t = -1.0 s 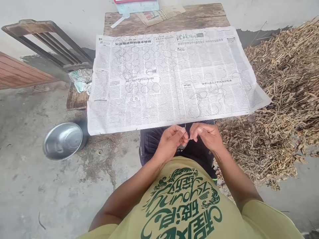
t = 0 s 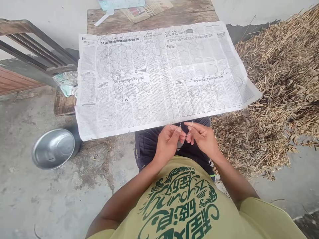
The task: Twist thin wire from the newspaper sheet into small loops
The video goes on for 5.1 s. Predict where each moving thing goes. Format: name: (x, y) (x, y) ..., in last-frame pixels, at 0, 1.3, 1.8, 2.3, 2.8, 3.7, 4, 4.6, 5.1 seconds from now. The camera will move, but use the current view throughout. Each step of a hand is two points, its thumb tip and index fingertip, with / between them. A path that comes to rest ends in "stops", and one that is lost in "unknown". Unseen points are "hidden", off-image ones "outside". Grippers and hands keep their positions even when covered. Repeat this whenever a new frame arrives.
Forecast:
left hand: (182, 127)/(182, 133) (188, 129)/(185, 135) (189, 129)/(186, 136) (188, 128)/(186, 134) (186, 128)/(186, 134) (185, 129)/(186, 135) (188, 133)/(186, 131) (178, 125)/(181, 131) (181, 127)/(183, 134)
right hand: (187, 126)/(182, 124) (190, 134)/(181, 126) (189, 133)/(181, 127) (192, 132)/(185, 128) (192, 134)/(184, 129) (190, 132)/(187, 136) (193, 128)/(187, 125) (189, 131)/(183, 127) (188, 133)/(182, 134)

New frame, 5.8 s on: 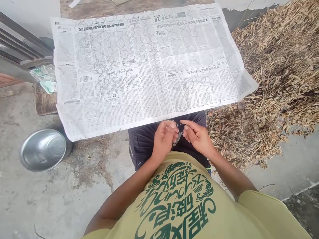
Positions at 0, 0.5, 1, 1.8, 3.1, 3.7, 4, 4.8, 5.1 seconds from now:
thin silver wire piece: (178, 129) (177, 127) (171, 130) (153, 80) hidden hidden hidden hidden hidden
thin silver wire piece: hidden hidden hidden hidden (182, 62) (200, 63) (203, 91) (182, 123) (182, 124)
left hand: (175, 124)/(177, 128) (177, 127)/(178, 129) (171, 130)/(171, 136) (156, 140)/(161, 143) (162, 140)/(164, 144) (135, 145)/(136, 140) unknown
right hand: (185, 126)/(179, 123) (185, 125)/(183, 126) (175, 128)/(179, 135) (152, 77)/(153, 76) (185, 63)/(184, 68) (198, 47)/(204, 54) (207, 74)/(207, 80) (185, 114)/(186, 118) (184, 115)/(180, 119)

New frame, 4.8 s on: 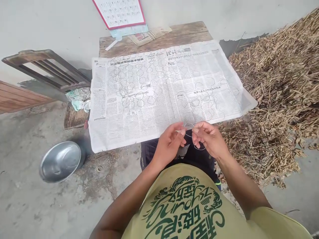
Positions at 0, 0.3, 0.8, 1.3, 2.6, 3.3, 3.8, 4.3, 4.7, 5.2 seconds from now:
thin silver wire piece: (191, 137) (191, 137) (190, 140) (188, 140) (186, 139) (185, 141) (186, 144) (185, 141) (185, 141) (184, 147)
left hand: (185, 130)/(185, 124) (186, 129)/(189, 131) (183, 129)/(186, 133) (181, 129)/(185, 131) (182, 137)/(183, 138) (179, 135)/(182, 137) (186, 141)/(184, 135) (185, 139)/(186, 138) (185, 139)/(186, 144) (186, 139)/(182, 151)
right hand: (194, 128)/(194, 132) (193, 129)/(189, 133) (201, 129)/(193, 134) (198, 137)/(193, 148) (188, 140)/(187, 145) (188, 137)/(186, 148) (187, 138)/(190, 150) (186, 139)/(190, 149) (186, 139)/(189, 150) (186, 138)/(187, 138)

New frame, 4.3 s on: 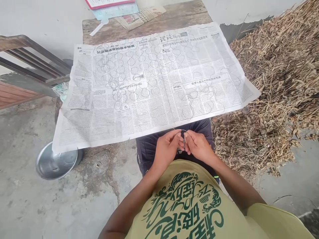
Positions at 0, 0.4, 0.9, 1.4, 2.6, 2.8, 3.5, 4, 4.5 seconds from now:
thin silver wire piece: (183, 135) (183, 136) (181, 142) (181, 133) (180, 138) (181, 138) (179, 137) (179, 134) (178, 139)
left hand: (182, 134)/(184, 133) (183, 133)/(184, 139) (183, 134)/(180, 146) (178, 133)/(179, 142) (174, 127)/(177, 140) (175, 128)/(176, 140) (175, 129)/(176, 138) (172, 129)/(177, 135) (175, 133)/(177, 140)
right hand: (183, 133)/(187, 144) (183, 134)/(187, 145) (183, 133)/(184, 133) (189, 129)/(184, 126) (185, 132)/(180, 133) (186, 134)/(180, 133) (186, 136)/(178, 134) (188, 133)/(180, 132) (188, 139)/(178, 140)

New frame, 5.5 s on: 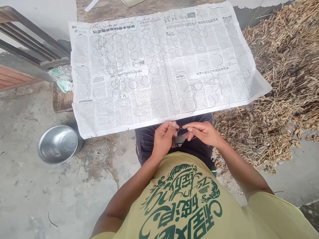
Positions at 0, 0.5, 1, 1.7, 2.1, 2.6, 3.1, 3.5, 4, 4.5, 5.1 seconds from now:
thin silver wire piece: (180, 129) (179, 126) (178, 129) (180, 129) (183, 132) (182, 134) (180, 135) (180, 139) (179, 142) (180, 134) (183, 141)
left hand: (176, 122)/(178, 129) (171, 125)/(179, 129) (175, 127)/(175, 126) (177, 126)/(177, 123) (183, 130)/(184, 129) (181, 131)/(180, 133) (181, 132)/(178, 136) (181, 137)/(177, 140) (180, 138)/(176, 141) (178, 133)/(176, 134) (181, 138)/(179, 140)
right hand: (188, 129)/(182, 129) (192, 128)/(186, 129) (190, 130)/(183, 131) (191, 129)/(184, 130) (188, 131)/(183, 131) (189, 134)/(184, 132) (189, 137)/(182, 136) (193, 141)/(183, 143) (196, 144)/(185, 148) (194, 134)/(189, 127) (198, 137)/(194, 144)

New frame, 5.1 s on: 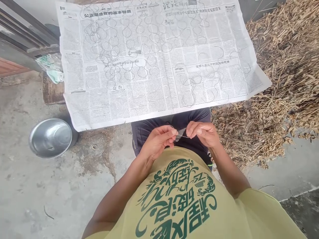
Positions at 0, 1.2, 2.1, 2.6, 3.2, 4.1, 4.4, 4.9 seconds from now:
left hand: (179, 132)/(176, 134) (181, 131)/(176, 138) (184, 135)/(178, 139) (184, 129)/(179, 135) (184, 133)/(178, 138) (186, 133)/(180, 137) (186, 129)/(180, 135) (184, 128)/(184, 130)
right hand: (195, 131)/(191, 138) (191, 121)/(187, 121) (190, 125)/(184, 127) (191, 124)/(187, 122) (188, 130)/(182, 123) (191, 134)/(180, 128) (188, 133)/(179, 128) (188, 130)/(183, 125)

